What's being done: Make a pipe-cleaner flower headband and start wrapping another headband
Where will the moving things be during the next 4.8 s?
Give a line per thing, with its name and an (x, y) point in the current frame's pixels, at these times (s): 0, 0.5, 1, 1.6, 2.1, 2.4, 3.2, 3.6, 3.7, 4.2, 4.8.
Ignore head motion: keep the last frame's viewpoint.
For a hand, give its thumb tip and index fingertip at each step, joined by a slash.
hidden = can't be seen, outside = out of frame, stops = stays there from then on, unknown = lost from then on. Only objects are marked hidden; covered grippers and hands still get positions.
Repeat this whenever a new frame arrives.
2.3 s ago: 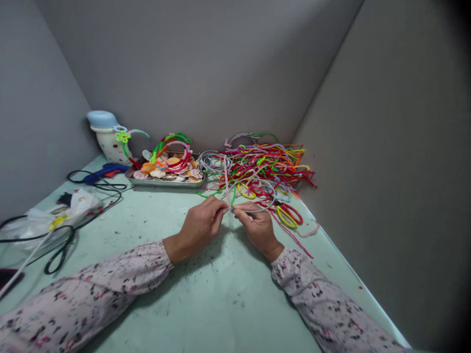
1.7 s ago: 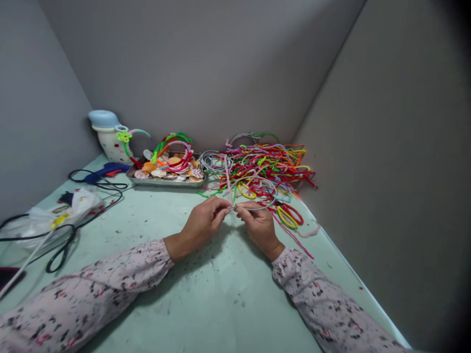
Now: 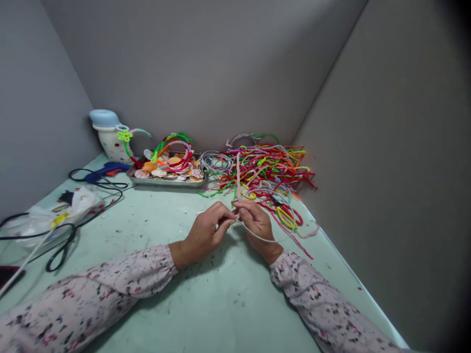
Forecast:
thin pale grey headband: (268, 241) (268, 248) (276, 219) (259, 186) (259, 198) (260, 200) (259, 195) stops
pale pink pipe cleaner: (238, 179) (228, 183) (227, 183) (214, 182) (221, 182) stops
left hand: (232, 220)/(235, 222) (233, 223)/(237, 224) (226, 209)/(227, 211) (218, 201)/(221, 202) (224, 207)/(227, 209) (226, 208)/(228, 207) (227, 210)/(229, 212) stops
right hand: (242, 210)/(234, 205) (239, 214)/(229, 210) (235, 219)/(235, 202) (252, 202)/(253, 211) (234, 215)/(228, 209) (235, 214)/(229, 210) (235, 217)/(228, 213) (237, 216)/(231, 207) stops

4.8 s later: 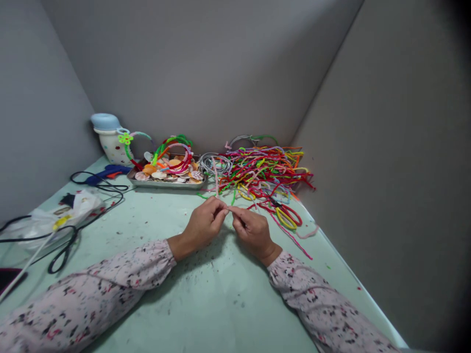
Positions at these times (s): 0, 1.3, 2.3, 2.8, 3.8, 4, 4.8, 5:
thin pale grey headband: (258, 196) (259, 192) (255, 185) (252, 175) (263, 220) (266, 232) (267, 253) (267, 253)

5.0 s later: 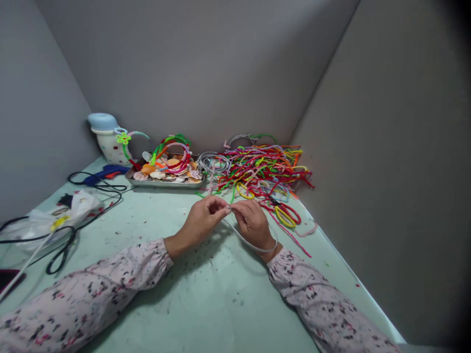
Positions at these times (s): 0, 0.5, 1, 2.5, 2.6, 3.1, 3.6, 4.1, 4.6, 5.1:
thin pale grey headband: (266, 251) (266, 253) (265, 256) (255, 172) (249, 173) (244, 176) (252, 181) (269, 207) (261, 195) (261, 197)
pale pink pipe cleaner: (211, 186) (211, 186) (211, 187) (217, 165) (215, 169) (213, 170) (211, 168) (206, 177) (200, 180) (201, 180)
left hand: (230, 209)/(228, 208) (230, 210)/(226, 211) (230, 210)/(226, 212) (214, 168)/(215, 173) (211, 170)/(213, 173) (218, 187)/(223, 185) (216, 183)/(217, 185) (234, 197)/(233, 208) (230, 197)/(231, 203) (228, 195)/(229, 201)
right hand: (236, 211)/(229, 208) (236, 212)/(228, 207) (236, 213)/(230, 209) (235, 217)/(228, 217) (240, 218)/(239, 223) (230, 171)/(229, 185) (237, 182)/(234, 185) (246, 207)/(241, 202) (253, 196)/(244, 202) (248, 198)/(240, 202)

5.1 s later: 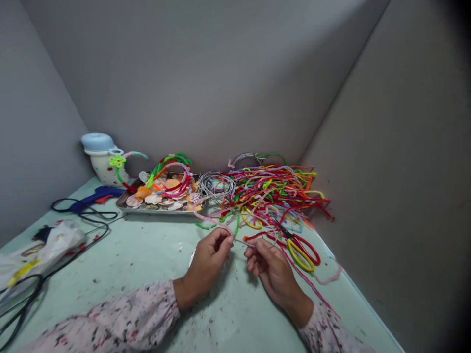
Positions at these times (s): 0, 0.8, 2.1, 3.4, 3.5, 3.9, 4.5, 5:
thin pale grey headband: (274, 241) (275, 226) (278, 228) (278, 229) (278, 229) (279, 226) (278, 226) (276, 223)
left hand: (232, 237)/(234, 243) (234, 237)/(231, 244) (234, 237)/(231, 245) (235, 241)/(232, 251) (235, 241)/(232, 250) (233, 245)/(232, 252) (235, 242)/(234, 251) (236, 244)/(230, 253)

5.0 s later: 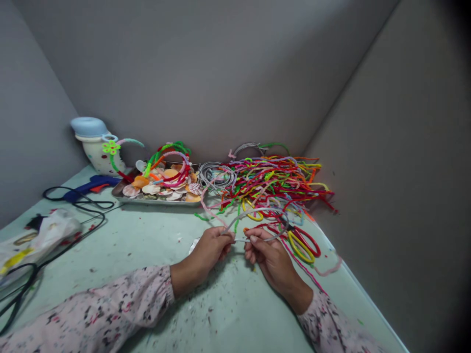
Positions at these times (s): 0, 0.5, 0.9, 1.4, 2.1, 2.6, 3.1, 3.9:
thin pale grey headband: (278, 215) (279, 215) (280, 212) (281, 215) (289, 204) (291, 204) (296, 208) (322, 200)
left hand: (236, 235)/(230, 245) (237, 231)/(235, 238) (237, 233)/(232, 244) (237, 233)/(231, 246) (234, 230)/(235, 231) (237, 234)/(241, 232) (238, 237)/(242, 234) (245, 237)/(250, 234)
right hand: (251, 237)/(246, 235) (253, 236)/(248, 233) (252, 237)/(248, 234) (251, 239)/(247, 236) (257, 233)/(254, 230) (258, 234)/(254, 230) (261, 236)/(258, 232) (276, 237)/(271, 231)

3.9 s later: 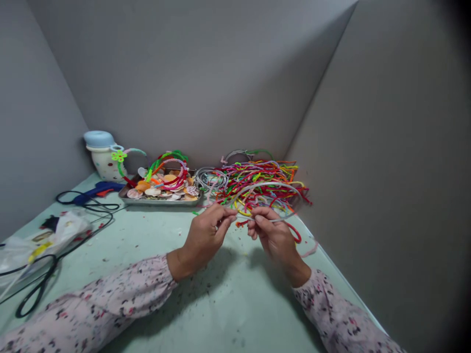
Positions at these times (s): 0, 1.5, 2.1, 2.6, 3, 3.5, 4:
thin pale grey headband: (286, 186) (279, 196) (276, 207) (274, 216) (274, 213) (274, 203) (271, 192)
left hand: (234, 217)/(238, 216) (234, 216)/(233, 223) (235, 219)/(232, 227) (233, 224)/(233, 230) stops

